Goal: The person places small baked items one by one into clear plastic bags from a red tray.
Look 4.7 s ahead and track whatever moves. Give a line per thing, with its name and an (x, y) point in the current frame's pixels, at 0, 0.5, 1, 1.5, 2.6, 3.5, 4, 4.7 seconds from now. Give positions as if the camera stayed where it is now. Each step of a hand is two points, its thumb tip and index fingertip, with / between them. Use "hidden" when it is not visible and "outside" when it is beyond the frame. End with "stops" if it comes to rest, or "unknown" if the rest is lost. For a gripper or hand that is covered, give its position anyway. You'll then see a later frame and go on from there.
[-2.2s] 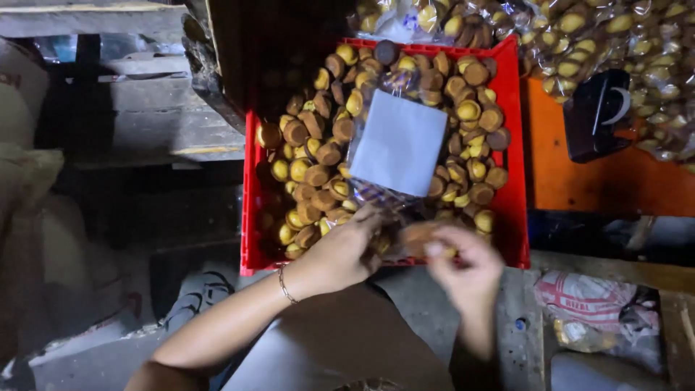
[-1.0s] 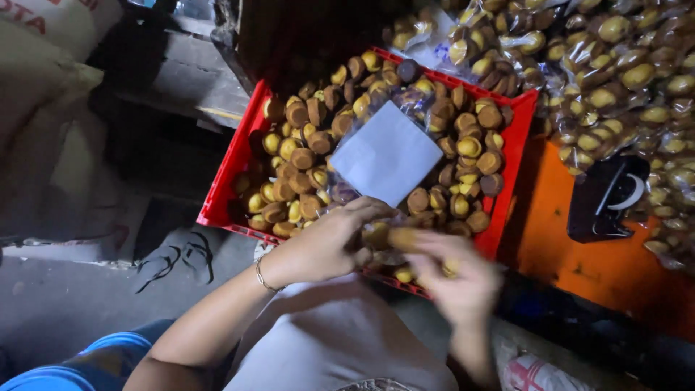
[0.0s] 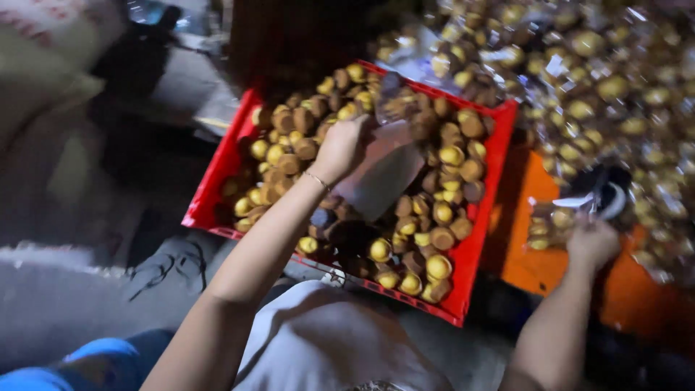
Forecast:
stack of clear plastic bags: (380, 168) (288, 135) (275, 132) stops
clear plastic bag: (558, 223) (557, 213) (499, 181) (499, 181) hidden hidden hidden hidden
clear plastic bag: hidden hidden (271, 204) (230, 199) (262, 203) (293, 211) (257, 206) (264, 195)
left hand: (366, 136)/(375, 129) (251, 117)/(249, 85) (239, 190)/(241, 188) (226, 161)/(238, 168) (239, 190)/(246, 190) (259, 229)/(296, 214) (246, 217)/(275, 199) (244, 210)/(266, 180)
right hand: (582, 210)/(584, 224) (538, 223)/(547, 212) (309, 191)/(309, 190) (274, 194)/(270, 202) (362, 110)/(376, 74) (297, 217)/(286, 190) (297, 249)/(307, 249) (327, 185)/(336, 180)

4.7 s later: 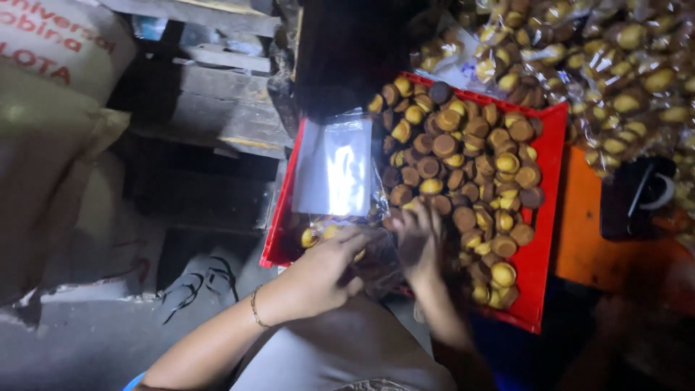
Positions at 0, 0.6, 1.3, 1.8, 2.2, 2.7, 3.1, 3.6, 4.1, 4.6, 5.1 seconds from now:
clear plastic bag: (378, 261) (404, 260) hidden hidden hidden hidden hidden hidden hidden hidden hidden
clear plastic bag: hidden hidden (334, 208) (332, 255) (355, 240) (365, 257) (376, 267) (380, 273) (378, 261) (344, 255) (358, 258)
handful of small cakes: hidden hidden hidden hidden hidden (475, 221) (478, 221) (445, 201) (415, 208) hidden hidden
left hand: (362, 280)/(375, 244) (384, 251)/(406, 249) (328, 208)/(327, 201) (343, 210)/(347, 212) (345, 221)/(328, 217) (357, 234)/(359, 231) (359, 247)/(366, 247) (346, 258)/(369, 253) (365, 262)/(377, 239) (341, 264)/(354, 240) (357, 266)/(376, 248)
right hand: (397, 219)/(403, 212) (413, 265)/(417, 246) (460, 197)/(478, 192) (349, 234)/(348, 224) (415, 245)/(432, 231) (465, 229)/(486, 216) (466, 230)/(493, 217) (422, 210)/(464, 191) (385, 230)/(431, 197) (362, 262)/(362, 247) (368, 277)/(365, 273)

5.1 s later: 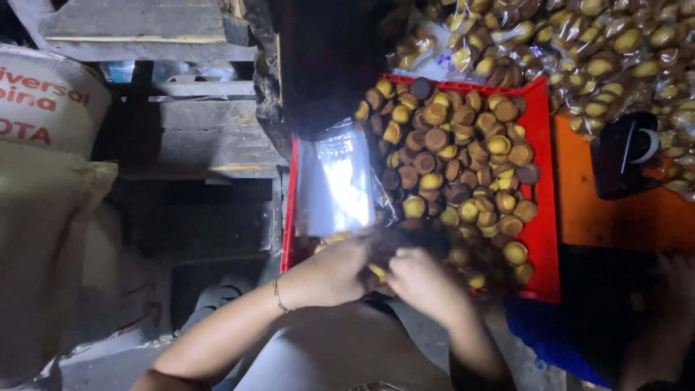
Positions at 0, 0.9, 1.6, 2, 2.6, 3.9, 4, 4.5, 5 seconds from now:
clear plastic bag: (382, 266) (464, 259) hidden hidden hidden hidden hidden hidden hidden
clear plastic bag: hidden hidden (342, 217) (349, 262) (367, 245) (378, 262) (378, 261) (381, 256) (400, 250)
handful of small cakes: hidden hidden hidden hidden (506, 198) (386, 223) hidden hidden hidden
left hand: (384, 275)/(397, 253) (410, 242)/(406, 221) (338, 219)/(339, 210) (349, 227)/(368, 232) (360, 215)/(372, 218) (394, 243)/(384, 205) (401, 260)/(408, 247) (367, 268)/(379, 233) (378, 262)/(388, 235)
right hand: (390, 279)/(386, 276) (484, 253)/(477, 232) (355, 211)/(338, 196) (367, 235)/(382, 218) (503, 210)/(513, 186) (393, 239)/(378, 219) (370, 234)/(372, 229) (408, 211)/(418, 205) (458, 262)/(462, 237)

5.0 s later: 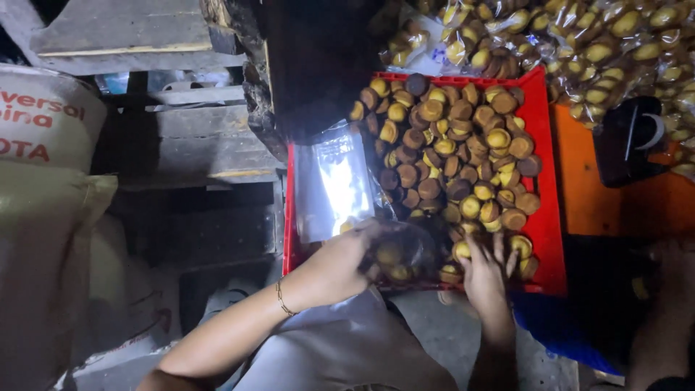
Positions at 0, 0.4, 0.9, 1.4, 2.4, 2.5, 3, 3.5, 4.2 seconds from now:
clear plastic bag: (402, 254) (415, 258) (592, 177) hidden hidden hidden hidden hidden hidden
clear plastic bag: hidden hidden (416, 261) (426, 254) (345, 260) (329, 263) (375, 250) (407, 254) (426, 262)
handful of small cakes: hidden hidden hidden hidden hidden hidden (465, 114) (421, 143) hidden
left hand: (380, 268)/(389, 239) (407, 267)/(423, 241) (423, 215)/(416, 208) (416, 242)/(422, 243) (317, 223)/(301, 228) (325, 227)/(308, 228) (345, 237)/(360, 232) (374, 249)/(391, 236) (406, 273)/(437, 237)
right hand: (462, 259)/(466, 235) (417, 261)/(431, 277) (594, 159)/(598, 163) (435, 232)/(435, 227) (382, 242)/(381, 233) (435, 173)/(444, 167) (456, 123)/(474, 100) (406, 154)/(424, 127) (384, 241)/(372, 215)

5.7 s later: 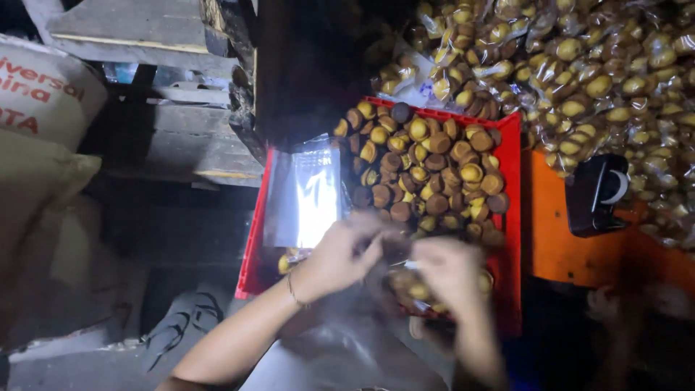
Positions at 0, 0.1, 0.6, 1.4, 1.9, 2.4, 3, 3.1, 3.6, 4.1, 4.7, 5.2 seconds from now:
clear plastic bag: (418, 285) (471, 258) hidden hidden hidden hidden hidden hidden hidden hidden hidden hidden
clear plastic bag: hidden (355, 284) (388, 270) (329, 263) (300, 267) (351, 273) (390, 275) (389, 281) (350, 279) (336, 273) (366, 270) (469, 268)
handful of small cakes: hidden hidden hidden (459, 223) (468, 172) (478, 147) (472, 160) (437, 191) hidden hidden hidden hidden
left hand: (390, 234)/(398, 239) (367, 218)/(370, 189) (393, 239)/(398, 239) (302, 233)/(314, 234) (281, 234)/(297, 233) (333, 243)/(352, 244) (379, 258)/(382, 243) (384, 258)/(386, 240) (348, 285)/(357, 251) (331, 267)/(351, 231) (355, 260)/(369, 231) (375, 208)/(370, 210)
right hand: (415, 259)/(416, 245) (497, 244)/(496, 235) (430, 207)/(426, 196) (460, 235)/(471, 209) (465, 185)/(472, 161) (468, 154)/(498, 130) (453, 176)/(492, 140) (415, 208)/(461, 168) (363, 285)/(369, 278) (366, 256)/(370, 247) (386, 252)/(406, 244) (495, 265)/(494, 248)

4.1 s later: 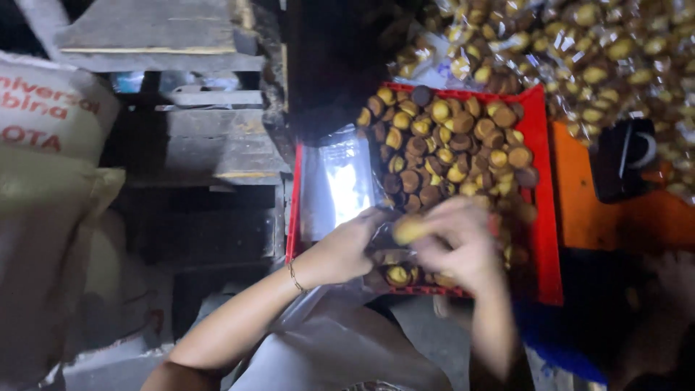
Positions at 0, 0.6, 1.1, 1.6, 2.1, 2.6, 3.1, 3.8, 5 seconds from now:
clear plastic bag: (393, 261) (421, 255) (511, 244) hidden hidden hidden hidden hidden hidden
clear plastic bag: hidden hidden (410, 242) (428, 246) (430, 252) (343, 248) (354, 242) (415, 246) (393, 240)
handful of small cakes: hidden hidden hidden hidden hidden (412, 178) (437, 158) (466, 130) hidden
left hand: (388, 256)/(401, 218) (410, 246)/(418, 217) (420, 193)/(410, 196) (448, 213)/(432, 220) (388, 263)/(389, 264) (325, 227)/(331, 227) (344, 229)/(359, 224) (396, 231)/(406, 226) (377, 261)/(386, 216)
right hand: (411, 242)/(417, 232) (431, 236)/(450, 226) (536, 238)/(534, 221) (480, 176)/(476, 176) (434, 209)/(427, 206) (413, 187)/(407, 173) (427, 156)/(445, 150) (456, 142)/(477, 111) (422, 181)/(427, 167)

